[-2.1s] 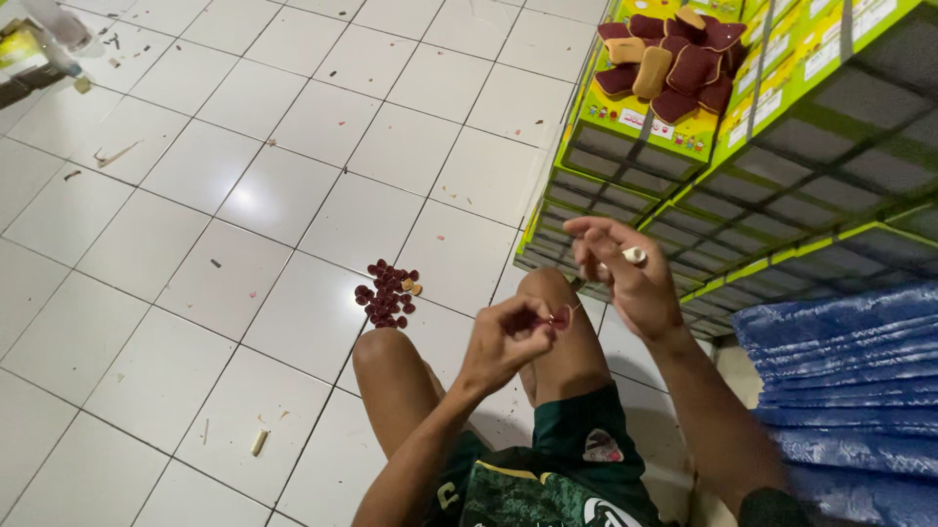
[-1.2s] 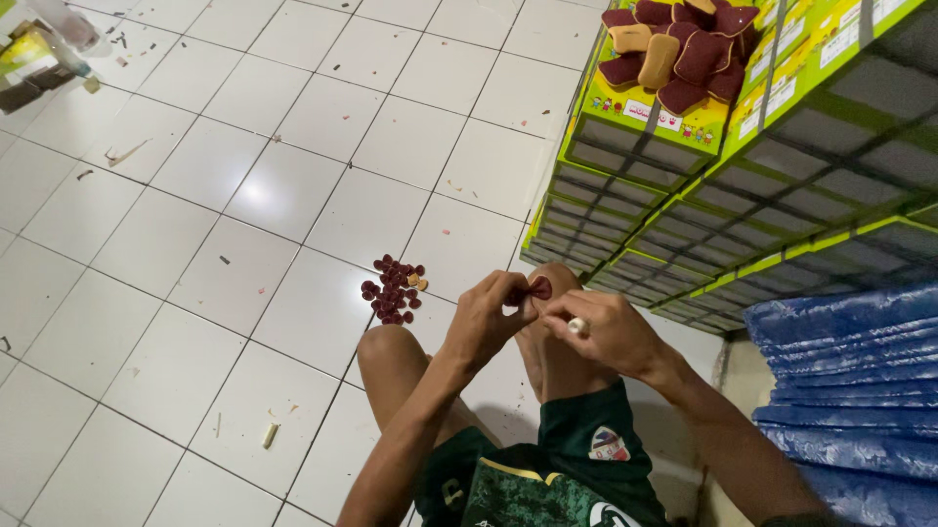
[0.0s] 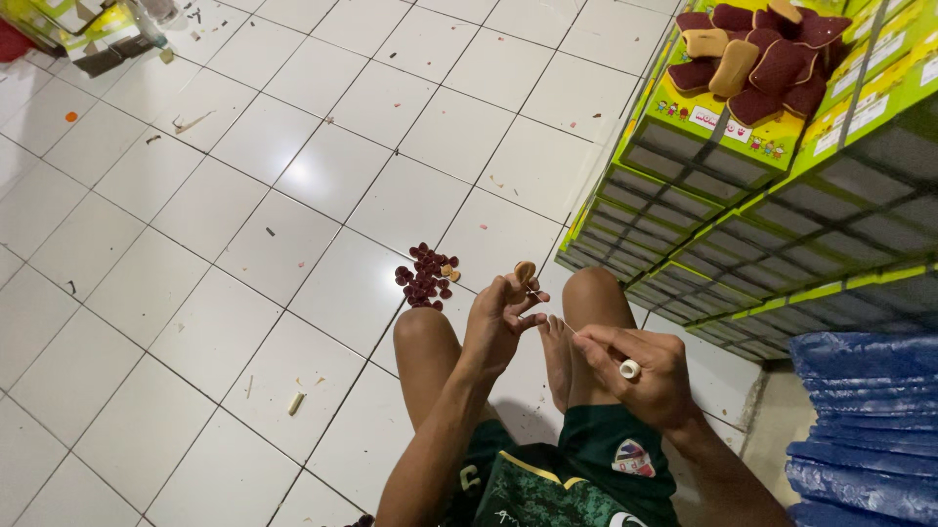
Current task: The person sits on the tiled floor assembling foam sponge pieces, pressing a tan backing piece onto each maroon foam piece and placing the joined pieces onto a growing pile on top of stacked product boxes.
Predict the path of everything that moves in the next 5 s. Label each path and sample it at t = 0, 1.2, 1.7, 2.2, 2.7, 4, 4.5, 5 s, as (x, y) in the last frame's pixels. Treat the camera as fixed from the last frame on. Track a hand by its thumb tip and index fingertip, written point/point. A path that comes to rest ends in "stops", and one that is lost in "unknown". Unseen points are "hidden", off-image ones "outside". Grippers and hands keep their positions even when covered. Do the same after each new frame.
white thread spool tube: (629, 370) (595, 338) (605, 315) (583, 311) hidden (580, 319) (579, 287) (571, 290)
maroon and tan foam bow: (526, 280) (557, 308) (581, 360) (544, 274) hidden (543, 295) (536, 289) (523, 293)
left hand: (505, 276)/(525, 283) (552, 326)/(551, 305) (576, 382)/(576, 351) (543, 288)/(507, 230) (554, 323)/(567, 261) (539, 298)/(521, 283) (545, 306)/(537, 283) (515, 293)/(525, 285)
right hand: (583, 343)/(582, 332) (564, 331)/(555, 316) (575, 307)/(577, 303) (566, 315)/(559, 305) (565, 312)/(564, 289) (563, 311)/(559, 311) (550, 286)/(546, 277) (541, 298)/(540, 286)

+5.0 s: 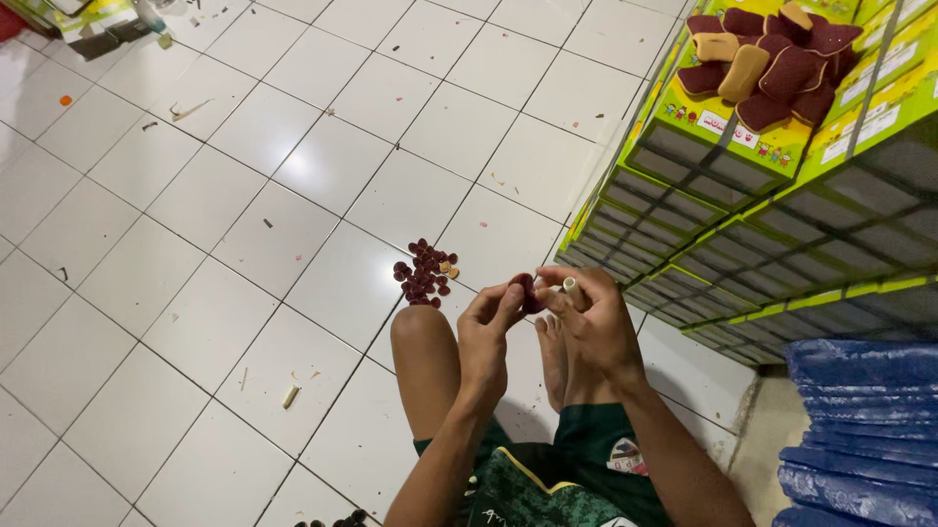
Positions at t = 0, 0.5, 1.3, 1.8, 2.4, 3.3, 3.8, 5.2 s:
white thread spool tube: (573, 291) (572, 295) (572, 279) (545, 301) (542, 306) (532, 304) (518, 298) (642, 270)
maroon and tan foam bow: (525, 293) (540, 290) (525, 297) (514, 307) (409, 282) hidden hidden hidden
maroon foam piece with tan backing: (743, 72) (743, 72) (743, 72) (743, 72) (743, 72) (743, 72) (752, 68) (599, 246)
left hand: (517, 293)/(527, 285) (532, 306)/(529, 288) (526, 311)/(512, 282) (511, 319)/(496, 299) (414, 273)/(401, 271) (655, 146)/(660, 112) (747, 57)/(738, 45) (544, 434)/(547, 425)
right hand: (543, 299)/(542, 286) (548, 294)/(544, 277) (541, 287)/(541, 273) (520, 309)/(514, 296) (521, 317)/(516, 303) (511, 301)/(519, 317) (508, 298)/(506, 296) (611, 255)/(615, 248)

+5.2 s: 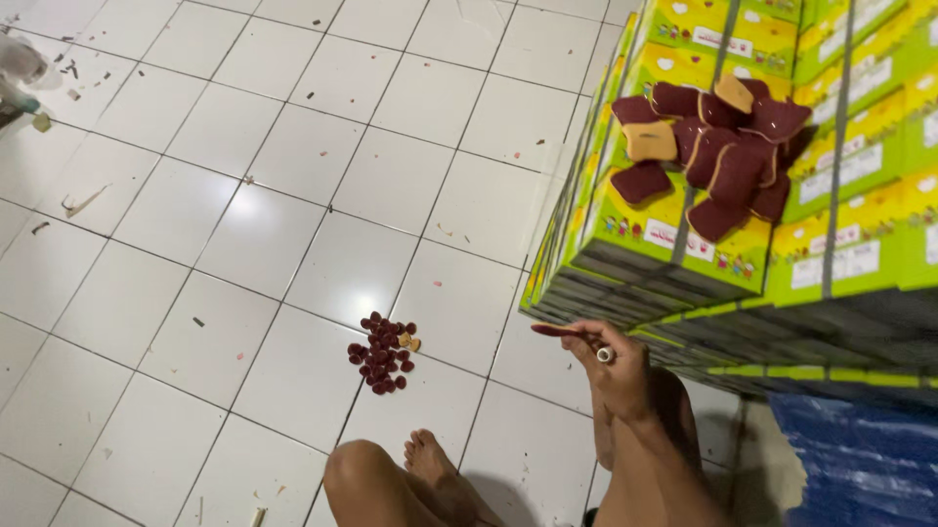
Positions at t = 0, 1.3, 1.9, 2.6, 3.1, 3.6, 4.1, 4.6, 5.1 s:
white thread spool tube: (604, 354) (585, 345) (581, 318) (539, 321) (567, 429) (565, 437) (598, 412) (576, 392) (584, 385)
maroon foam piece with tan backing: (554, 331) (529, 331) (522, 302) (477, 307) (483, 416) (478, 430) (518, 398) (495, 396) (505, 385)
left hand: (533, 506)/(535, 491) (574, 489)/(578, 478) (567, 480)/(573, 470) (562, 470)/(571, 454) (475, 451)/(455, 438) (469, 465)/(453, 449) (507, 424)/(496, 406) (481, 424)/(466, 416) (499, 398)/(454, 401)
right hand: (568, 341)/(571, 330) (546, 344)/(541, 327) (540, 316)/(536, 298) (494, 323)/(493, 305) (514, 418)/(509, 408) (513, 428)/(508, 415) (547, 414)/(544, 397) (520, 395)/(523, 384) (530, 393)/(523, 353)

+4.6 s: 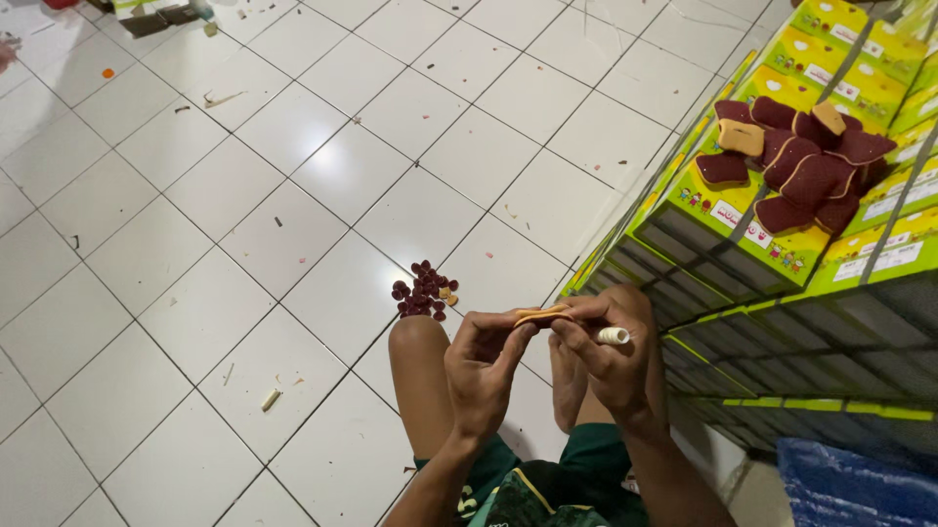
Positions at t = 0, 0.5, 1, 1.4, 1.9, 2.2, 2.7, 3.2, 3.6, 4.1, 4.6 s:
white thread spool tube: (613, 337) (624, 328) (627, 332) (641, 327) (669, 318) (625, 320) (608, 323) (615, 312) (610, 312) (615, 304) (622, 302)
maroon foam piece with tan backing: (542, 318) (556, 305) (568, 311) (588, 303) (555, 280) (566, 285) (556, 290) (561, 296) (560, 283) (562, 290) (573, 284)
left hand: (525, 331)/(515, 322) (550, 312)/(514, 297) (566, 308)/(535, 284) (581, 310)/(584, 300) (552, 284)/(553, 282) (561, 291)/(554, 284) (556, 299)/(546, 295) (558, 301)/(556, 300) (559, 290)/(550, 288) (559, 300)/(556, 294) (567, 308)/(568, 298)
right hand: (562, 326)/(568, 317) (574, 323)/(579, 287) (582, 319)/(583, 310) (602, 306)/(591, 297) (631, 283)/(625, 276) (580, 299)/(581, 288) (567, 307)/(569, 298) (573, 305)/(563, 291) (569, 302)/(564, 291) (572, 300)/(566, 287) (584, 300)/(583, 287)

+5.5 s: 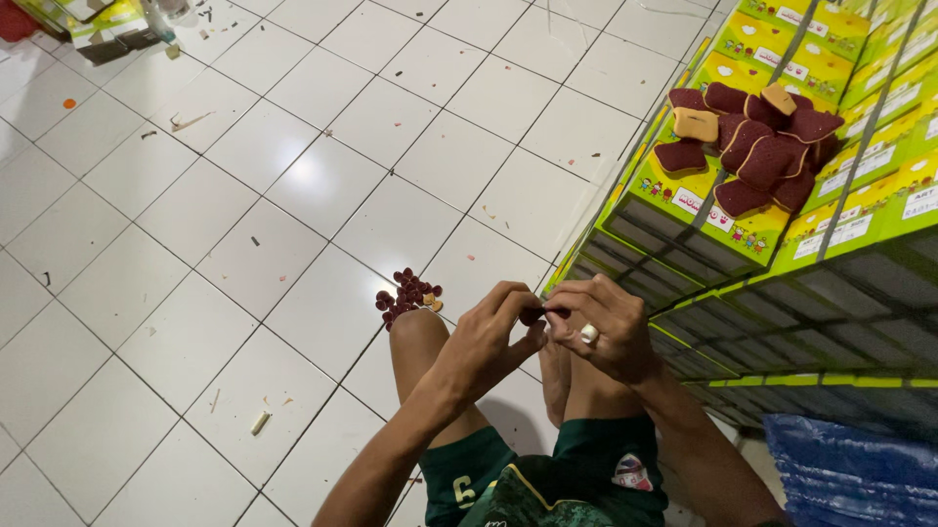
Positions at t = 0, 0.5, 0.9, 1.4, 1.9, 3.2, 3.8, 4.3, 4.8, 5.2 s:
white thread spool tube: (588, 334) (582, 319) (535, 317) (539, 308) (564, 313) (557, 328) (639, 337) (635, 331) (623, 326) (622, 315)
maroon foam piece with tan backing: (542, 313) (537, 335) (500, 330) (487, 299) (510, 305) (500, 307) (576, 298) (584, 300) (573, 299) (568, 298)
left hand: (542, 331)/(536, 308) (529, 351)/(533, 332) (488, 347)/(492, 338) (478, 318)/(479, 309) (504, 319)/(498, 310) (502, 314)/(492, 316) (576, 305)/(568, 297) (585, 308)/(576, 300) (573, 309)/(569, 300) (565, 315)/(565, 302)
right hand: (549, 312)/(552, 299) (548, 322)/(531, 301) (507, 331)/(509, 317) (503, 307)/(515, 291) (524, 306)/(514, 296) (517, 316)/(516, 308) (596, 315)/(591, 301) (593, 317)/(586, 306) (583, 316)/(575, 301) (576, 312)/(575, 300)

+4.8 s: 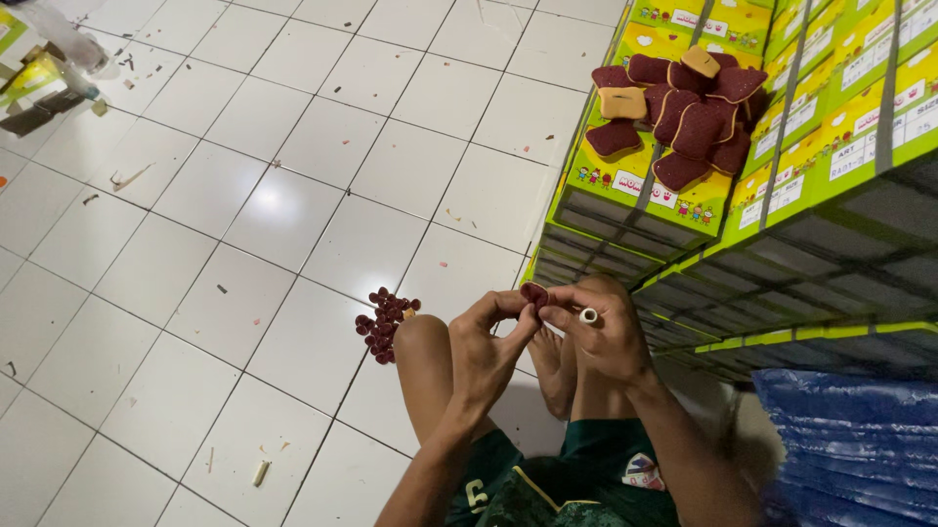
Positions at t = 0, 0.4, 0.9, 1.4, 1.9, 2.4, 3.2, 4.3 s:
white thread spool tube: (588, 316) (586, 305) (576, 320) (549, 347) (528, 354) (519, 274) (516, 305) (513, 363)
maroon foam piece with tan backing: (533, 299) (529, 298) (533, 313) (504, 333) (478, 344) (499, 353) (488, 329) (412, 306)
left hand: (534, 309)/(528, 301) (527, 317)/(525, 303) (526, 334)/(519, 320) (504, 347)/(490, 329) (479, 357)/(469, 338) (491, 363)/(488, 348) (480, 339)/(474, 323) (401, 312)/(407, 322)
right hand: (546, 313)/(537, 298) (539, 311)/(537, 298) (543, 330)/(537, 301) (507, 339)/(506, 319) (490, 349)/(487, 330) (488, 266)/(482, 299) (485, 310)/(479, 300) (467, 360)/(461, 354)

